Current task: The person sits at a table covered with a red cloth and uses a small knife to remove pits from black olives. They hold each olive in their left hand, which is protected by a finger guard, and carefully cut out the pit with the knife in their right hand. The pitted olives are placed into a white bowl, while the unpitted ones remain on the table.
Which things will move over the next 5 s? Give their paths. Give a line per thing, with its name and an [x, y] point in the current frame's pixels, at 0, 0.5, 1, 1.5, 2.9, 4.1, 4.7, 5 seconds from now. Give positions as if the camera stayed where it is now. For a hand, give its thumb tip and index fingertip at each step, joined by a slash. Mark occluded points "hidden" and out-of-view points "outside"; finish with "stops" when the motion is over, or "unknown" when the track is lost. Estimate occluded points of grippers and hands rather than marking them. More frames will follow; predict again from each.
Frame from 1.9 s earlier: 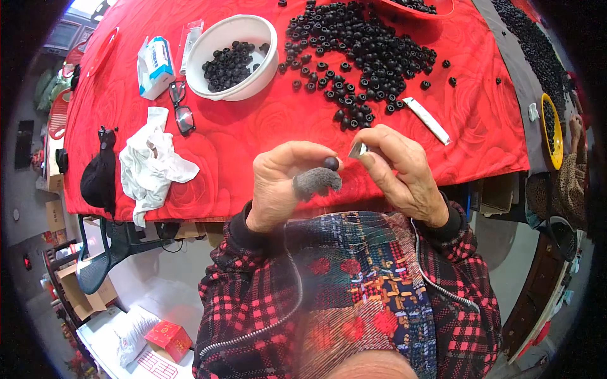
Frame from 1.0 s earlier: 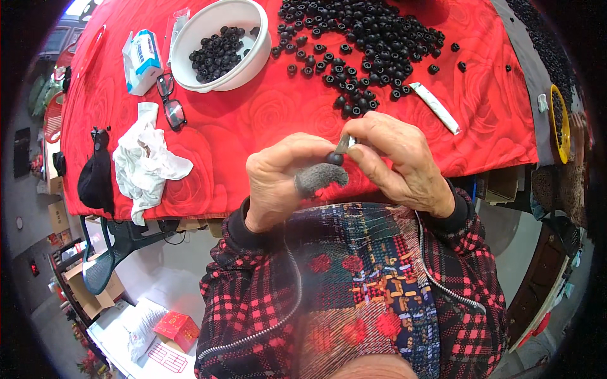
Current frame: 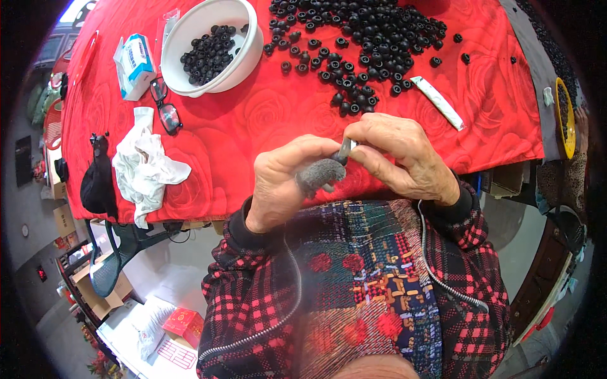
small metal knife: [347, 147] [346, 147] [348, 190] [365, 167] [399, 140] [399, 168] [406, 199] [414, 214]
black olive: [340, 159] [341, 160] [317, 131] [350, 160] hidden hidden hidden hidden
black olive: hidden hidden hidden hidden hidden [362, 162] [368, 178] [373, 176]
left hand: [333, 170]/[341, 145] [331, 163]/[343, 149] [304, 138]/[315, 123] [340, 164]/[352, 152] [221, 65]/[216, 52] [338, 158]/[357, 157] [349, 170]/[369, 170] [358, 184]/[378, 166]
right hand: [356, 154]/[352, 140] [355, 154]/[351, 140] [360, 192]/[357, 184] [357, 177]/[350, 146] [388, 146]/[396, 129] [366, 178]/[363, 151] [368, 194]/[370, 164] [372, 190]/[380, 166]

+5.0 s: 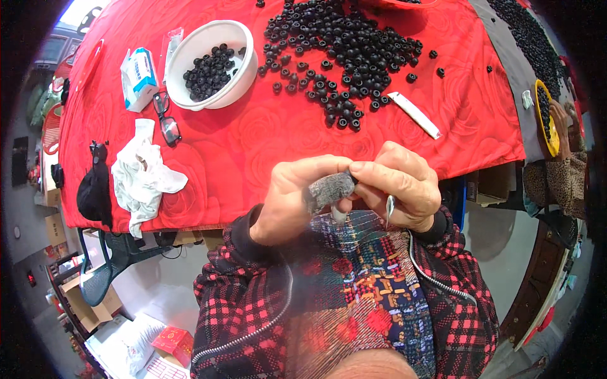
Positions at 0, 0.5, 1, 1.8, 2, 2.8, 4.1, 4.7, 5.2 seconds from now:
small metal knife: [390, 208] [373, 161] [355, 157] [356, 162] [356, 163] [365, 170] [349, 159] [342, 163] [343, 170]
black olive: [352, 177] [343, 170] [343, 170] [346, 173] [347, 175] [333, 155] [333, 174] [335, 175] [338, 181]
left hand: [339, 185]/[356, 169] [338, 188]/[347, 160] [339, 188]/[347, 161] [340, 181]/[350, 168] [340, 179]/[351, 167] [321, 156]/[334, 150] [324, 180]/[335, 166] stops
right hand: [352, 191]/[355, 165] [374, 169]/[367, 150] [363, 167]/[361, 148] [362, 170]/[358, 156] [362, 171]/[359, 158] [365, 179]/[356, 164] [354, 170]/[348, 149] [347, 170]/[342, 154] [352, 178]/[345, 164]

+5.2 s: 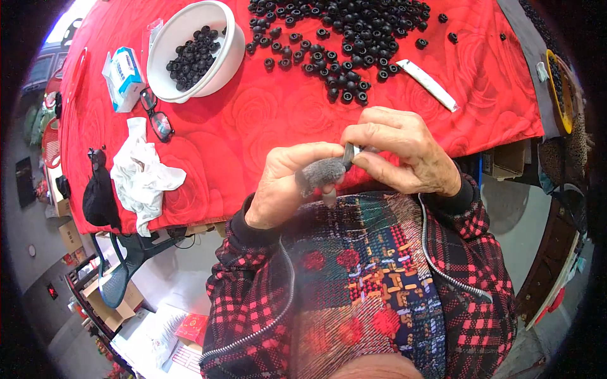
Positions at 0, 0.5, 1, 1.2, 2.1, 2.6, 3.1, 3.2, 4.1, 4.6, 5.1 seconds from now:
small metal knife: [350, 153] [355, 172] [386, 156] [388, 158] [401, 153] [395, 179] [377, 141] [370, 142] [361, 140] [359, 142] [356, 155]
black olive: hidden hidden hidden hidden [339, 142] [353, 164] [346, 153] [344, 153] [349, 153] [349, 153] [351, 165]
left hand: [325, 163]/[342, 150] [327, 150]/[343, 150] [188, 89]/[197, 74] [145, 76]/[134, 64] [332, 148]/[341, 133] [340, 164]/[356, 148] [340, 165]/[349, 144] [340, 166]/[346, 144] [342, 167]/[350, 143] [340, 167]/[351, 146] [341, 170]/[354, 158]
right hand: [361, 161]/[352, 146] [350, 173]/[338, 140] [371, 155]/[369, 134] [372, 156]/[372, 136] [373, 156]/[369, 132] [358, 171]/[355, 151] [380, 149]/[371, 136] [376, 148]/[368, 137] [369, 145]/[363, 135] [366, 147]/[361, 138] [363, 158]/[359, 149]

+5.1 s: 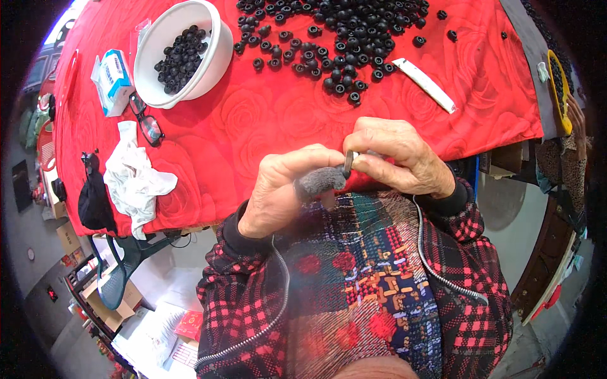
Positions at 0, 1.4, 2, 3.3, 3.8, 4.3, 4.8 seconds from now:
small metal knife: [350, 161] [342, 148] [341, 144] [376, 139] [370, 193] [384, 226] [366, 163]
black olive: [344, 171] [334, 161] [334, 157] [323, 143] [337, 180] [346, 189] [337, 177]
left hand: [334, 176]/[347, 164] [320, 167]/[336, 153] [321, 164]/[336, 148] [316, 153]/[321, 136] [330, 188]/[338, 176] [343, 199]/[353, 181] [330, 183]/[339, 173]
right hand: [357, 165]/[353, 154] [347, 156]/[346, 145] [347, 152]/[346, 141] [356, 158]/[357, 143] [334, 198]/[331, 169] [345, 209]/[346, 186] [372, 169]/[362, 152]

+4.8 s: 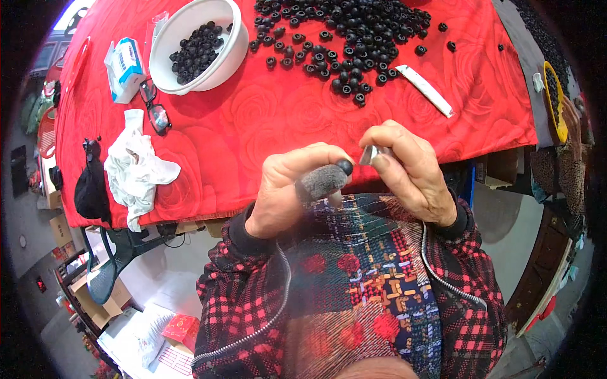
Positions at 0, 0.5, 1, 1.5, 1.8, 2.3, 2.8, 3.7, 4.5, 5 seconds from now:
small metal knife: [371, 154] [355, 146] [354, 143] [381, 154] [366, 175] [375, 141] [369, 145] [385, 159] [388, 156] [366, 149]
black olive: [343, 167] [345, 160] [345, 157] [341, 150] [343, 149] hidden hidden hidden hidden hidden
black olive: hidden hidden hidden hidden hidden hidden [338, 85] [342, 161] [346, 161] [350, 161]
left hand: [336, 171]/[345, 164] [331, 163]/[344, 151] [331, 160]/[345, 148] [331, 149]/[347, 146] [328, 149]/[346, 151] [162, 74]/[156, 66] [340, 94]/[338, 79] [336, 169]/[341, 148] [344, 174]/[352, 153] [347, 175]/[352, 151]
right hand: [377, 160]/[368, 144] [364, 151]/[360, 139] [363, 149]/[360, 137] [364, 167]/[359, 142] [344, 165]/[345, 140] [359, 129]/[369, 126] [359, 133]/[367, 128] [349, 171]/[342, 151] [381, 166]/[373, 143] [369, 154]/[367, 142]

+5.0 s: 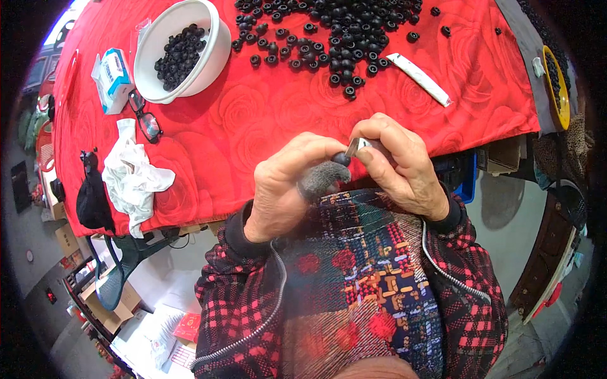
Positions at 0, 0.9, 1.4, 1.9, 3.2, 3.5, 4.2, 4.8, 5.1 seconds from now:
small metal knife: [358, 147] [357, 149] [354, 152] [369, 136] [364, 187] [376, 174] [346, 141] stops
black olive: [341, 159] [347, 159] [345, 163] [329, 144] [332, 160] [332, 152] [336, 156] stops
left hand: [339, 175]/[343, 150] [343, 172]/[350, 152] [333, 167]/[343, 150] [325, 156]/[329, 136] [323, 157]/[341, 151] [314, 156]/[332, 143] [320, 159]/[333, 144] stops
right hand: [361, 152]/[359, 139] [362, 155]/[358, 142] [357, 162]/[354, 154] [360, 157]/[357, 136] [340, 170]/[334, 147] [351, 182]/[349, 150] [351, 148]/[349, 137] [352, 149]/[350, 140] [352, 158]/[348, 148]

